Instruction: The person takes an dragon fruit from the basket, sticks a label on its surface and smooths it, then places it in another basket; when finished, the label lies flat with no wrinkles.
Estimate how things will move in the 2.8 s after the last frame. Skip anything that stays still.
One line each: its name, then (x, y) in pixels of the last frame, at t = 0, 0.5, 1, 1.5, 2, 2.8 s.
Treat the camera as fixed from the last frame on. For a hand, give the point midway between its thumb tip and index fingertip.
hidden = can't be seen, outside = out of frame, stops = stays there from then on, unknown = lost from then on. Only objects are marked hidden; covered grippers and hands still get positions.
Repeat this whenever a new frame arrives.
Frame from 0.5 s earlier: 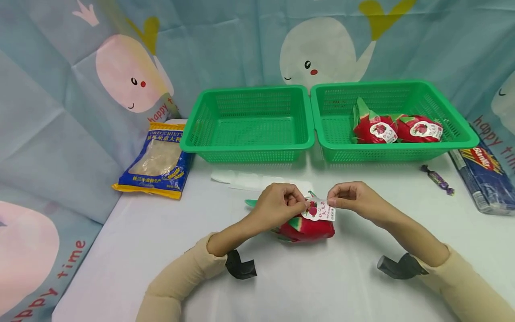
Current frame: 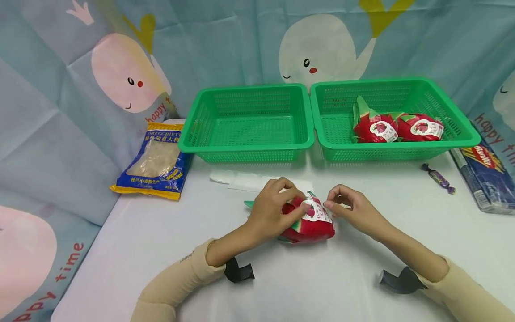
white and red sticker label: (316, 211) (311, 211) (307, 206) (307, 210) (306, 203) (304, 214)
left hand: (301, 206) (301, 207) (298, 228) (303, 234) (299, 224) (248, 160)
right hand: (320, 206) (321, 220) (316, 222) (305, 219) (311, 222) (282, 215)

